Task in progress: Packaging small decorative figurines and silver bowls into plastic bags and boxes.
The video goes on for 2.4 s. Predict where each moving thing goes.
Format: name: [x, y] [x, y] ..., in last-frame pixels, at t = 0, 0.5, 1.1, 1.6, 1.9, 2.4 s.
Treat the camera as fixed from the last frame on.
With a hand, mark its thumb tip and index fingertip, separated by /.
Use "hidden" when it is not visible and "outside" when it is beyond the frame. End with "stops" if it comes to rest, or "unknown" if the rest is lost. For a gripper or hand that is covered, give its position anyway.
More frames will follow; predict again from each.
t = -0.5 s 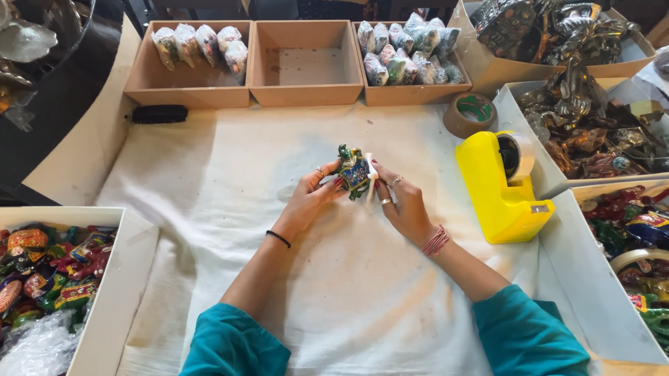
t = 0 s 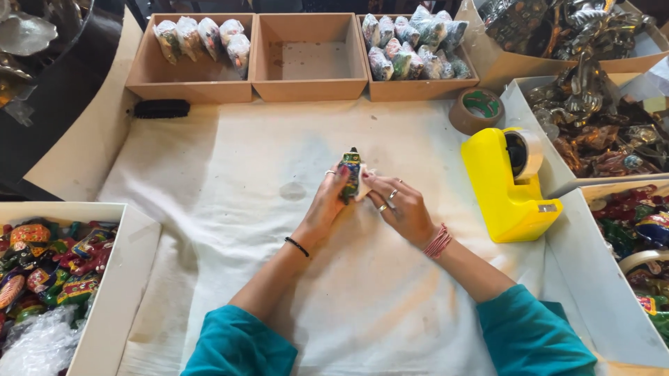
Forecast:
green and blue painted elephant figurine: [350, 173] [354, 179] [364, 190] [358, 191] [350, 180] [349, 176]
small white wiping cloth: [364, 185] [365, 189] [378, 169] [374, 170] [362, 182] [369, 178]
left hand: [343, 172]/[352, 159] [333, 165]/[359, 174] [355, 173]/[362, 184] [356, 177]/[353, 167] [338, 168]/[334, 161] [355, 177]/[346, 165]
right hand: [370, 192]/[368, 174] [370, 194]/[364, 181] [382, 182]/[378, 170] [380, 184]/[372, 173] [369, 199]/[356, 190] [377, 185]/[376, 176]

